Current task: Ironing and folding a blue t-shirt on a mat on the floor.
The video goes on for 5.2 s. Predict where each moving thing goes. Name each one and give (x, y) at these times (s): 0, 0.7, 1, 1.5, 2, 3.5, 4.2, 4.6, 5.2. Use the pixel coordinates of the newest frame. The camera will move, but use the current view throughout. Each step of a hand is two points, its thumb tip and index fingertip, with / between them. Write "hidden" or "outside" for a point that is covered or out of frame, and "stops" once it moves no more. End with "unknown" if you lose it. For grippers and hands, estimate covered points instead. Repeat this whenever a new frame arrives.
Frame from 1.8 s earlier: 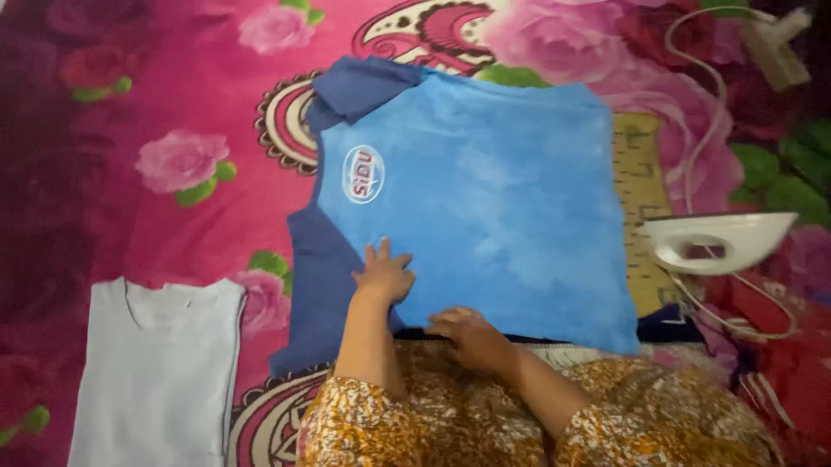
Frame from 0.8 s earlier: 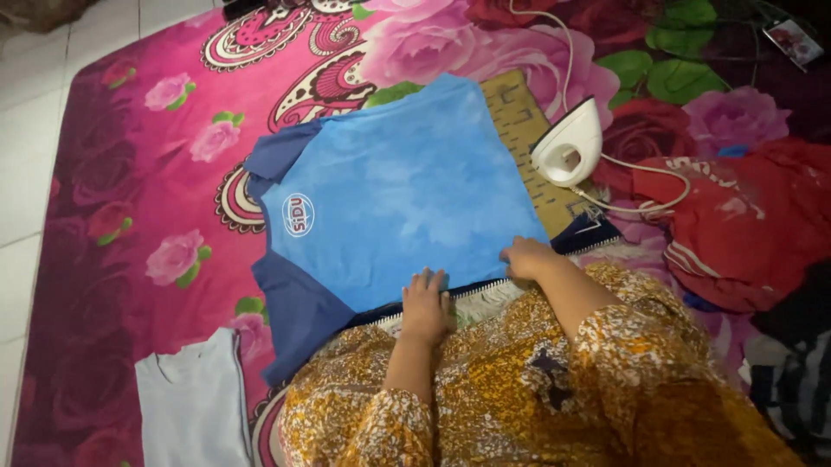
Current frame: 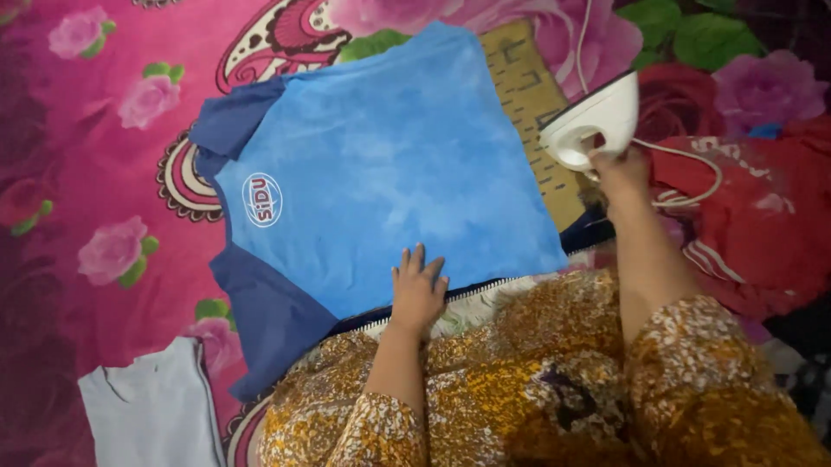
white corded iron: (591, 125) (496, 229) (484, 274) (501, 289) (528, 263) (406, 309) (363, 303) (318, 302) (282, 276)
left hand: (444, 279)/(441, 258) (423, 261)/(416, 249) (418, 265)/(414, 256) (412, 308)/(407, 293) (416, 289)/(412, 274) (353, 261)/(354, 252) (323, 252)/(326, 243) (292, 251)/(293, 241) (288, 268)/(279, 262)
right hand: (587, 157)/(594, 147) (486, 242)/(511, 215) (482, 296)/(489, 256) (489, 297)/(500, 269) (521, 273)/(534, 236) (424, 321)/(439, 289) (386, 301)/(409, 276) (342, 300)/(366, 277) (326, 265)/(350, 245)

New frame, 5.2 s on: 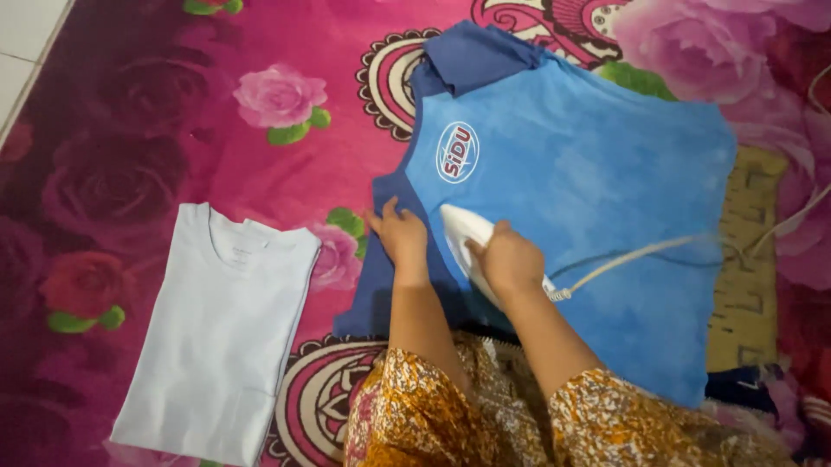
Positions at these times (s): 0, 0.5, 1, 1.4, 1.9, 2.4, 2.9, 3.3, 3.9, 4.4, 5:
white corded iron: (483, 253) (450, 210) (463, 217) (519, 211) (509, 128) (534, 212) (564, 188) (537, 223) (564, 171) (614, 261) (627, 196)
left hand: (402, 210)/(393, 198) (390, 208)/(384, 197) (392, 198)/(380, 186) (459, 197)/(435, 191) (457, 198)/(435, 191) (469, 200)/(449, 191) (464, 200)/(449, 192) (481, 200)/(463, 186) (497, 207)/(481, 195) (505, 230)/(488, 207) (560, 243)/(534, 207)
right hand: (466, 243)/(499, 240) (432, 200)/(465, 191) (443, 211)/(472, 197) (502, 203)/(536, 193) (484, 115)/(524, 100) (513, 202)/(546, 192) (547, 181)/(581, 173) (519, 218)/(546, 200) (542, 161)/(573, 149) (593, 254)/(625, 248) (603, 192)/(639, 185)

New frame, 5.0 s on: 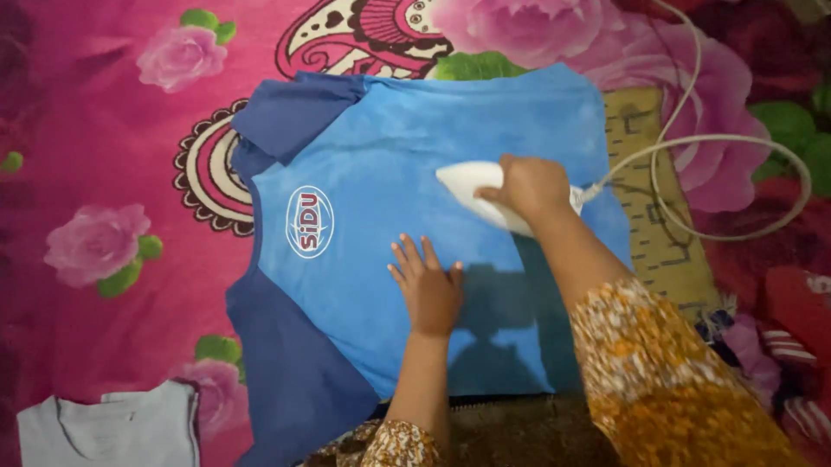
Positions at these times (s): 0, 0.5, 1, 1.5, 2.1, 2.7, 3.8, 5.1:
white corded iron: (500, 195) (547, 216) (622, 207) (541, 289) (616, 349) (562, 452) (401, 394) (618, 359)
left hand: (459, 264)/(421, 239) (462, 267)/(423, 237) (460, 264)/(424, 236) (460, 276)/(433, 248) (466, 358)/(438, 324) (420, 378)/(395, 356) (356, 328)/(340, 315) (493, 385)/(470, 348)
right hand: (476, 200)/(508, 179) (521, 200)/(557, 193) (594, 177)/(647, 156) (508, 267)/(541, 263) (560, 319)/(584, 293) (510, 421)/(521, 379) (383, 344)/(408, 331) (577, 289)/(607, 286)

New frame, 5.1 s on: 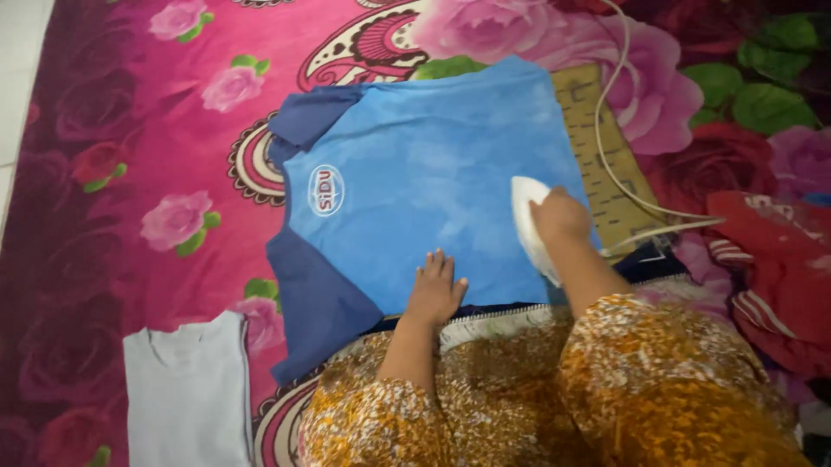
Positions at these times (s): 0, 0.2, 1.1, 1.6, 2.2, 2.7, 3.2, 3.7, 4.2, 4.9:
blue t-shirt with navy sleeves: (426, 197) (426, 197) (426, 197) (426, 197) (426, 198) (415, 192) (413, 175) (412, 161) (406, 156) (404, 155)
white corded iron: (541, 230) (596, 223) (648, 181) (633, 194) stops
left hand: (464, 279)/(448, 256) (466, 280)/(452, 255) (472, 294)/(469, 271) (459, 306)/(452, 279) (438, 314)/(442, 301) (401, 294)/(401, 293) (353, 224)/(353, 226) (394, 224)/(385, 197) (343, 241)/(341, 248) (341, 220)/(354, 251)
right hand: (530, 201)/(557, 199) (585, 194)/(618, 191) (633, 192)/(641, 188) (564, 228)/(567, 222) (521, 292)/(514, 283) (538, 258)/(526, 246) (532, 186)/(531, 187) (499, 188)/(496, 175) (381, 234)/(384, 225) (370, 181)/(364, 185)

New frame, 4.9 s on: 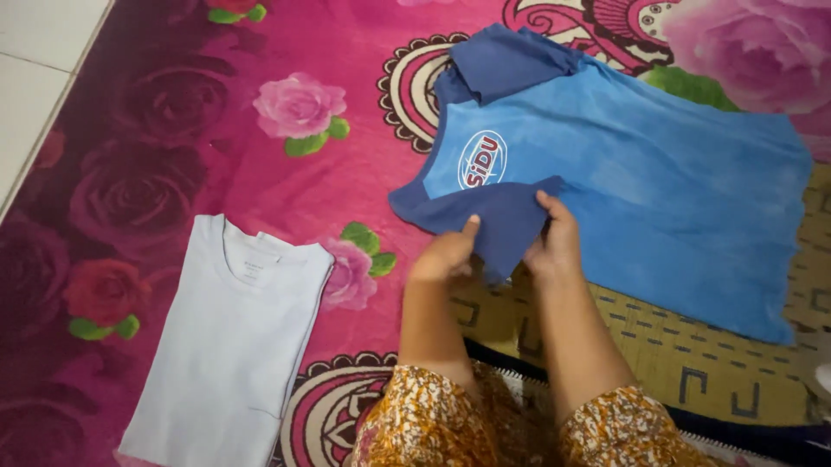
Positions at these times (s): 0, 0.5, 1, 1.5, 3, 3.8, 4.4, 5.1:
blue t-shirt with navy sleeves: (597, 182) (598, 178) (595, 175) (601, 174) (623, 179) (633, 171) (629, 212) (627, 240)
left hand: (476, 217)/(470, 258) (496, 229)/(489, 260) (461, 190)/(465, 198) (460, 182)/(453, 185) (514, 188)/(517, 158) (607, 246)/(614, 210) (510, 279)/(523, 250) (498, 315)/(497, 280)
right hand: (542, 194)/(526, 191) (566, 189)/(546, 179) (549, 183)/(539, 178) (541, 195)/(544, 185) (537, 225)/(541, 204) (782, 250)/(797, 238) (739, 356)/(739, 344) (723, 373)/(720, 370)

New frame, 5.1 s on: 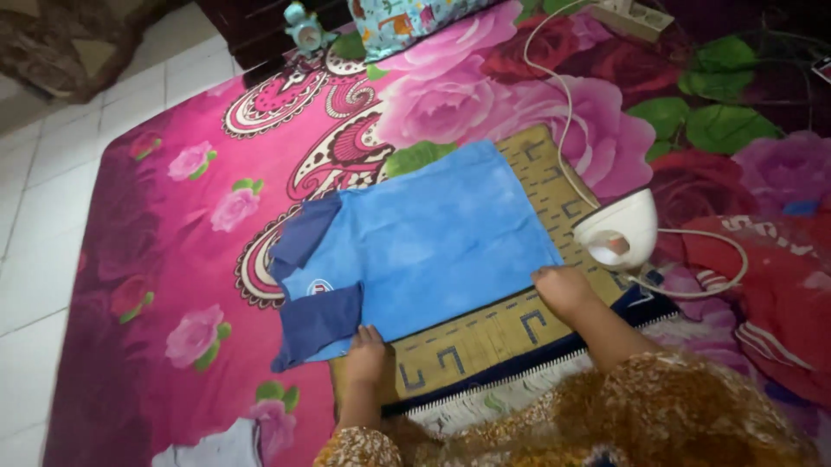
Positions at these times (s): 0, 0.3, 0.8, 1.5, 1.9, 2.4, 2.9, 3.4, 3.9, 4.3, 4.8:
blue t-shirt with navy sleeves: (415, 246) (415, 264) (421, 261) (418, 263) (417, 259) (406, 273) (409, 264) (413, 261) (408, 270) (416, 267) (394, 269)
left hand: (387, 351)/(371, 327) (381, 355)/(378, 351) (400, 358)/(396, 348) (312, 358)/(309, 356) (326, 377)/(330, 376) (303, 321)/(291, 315) (308, 290)/(301, 284) (293, 290)/(283, 283) (299, 290)/(290, 282) (290, 288)/(283, 281) (381, 268)/(367, 247)
right hand: (544, 284)/(544, 283) (550, 281)/(553, 285) (542, 306)/(531, 286) (358, 361)/(341, 349) (340, 370)/(323, 357) (341, 335)/(339, 329) (322, 228)/(315, 207) (322, 215)/(319, 203) (334, 203)/(322, 185) (338, 208)/(337, 201) (388, 236)/(387, 217)

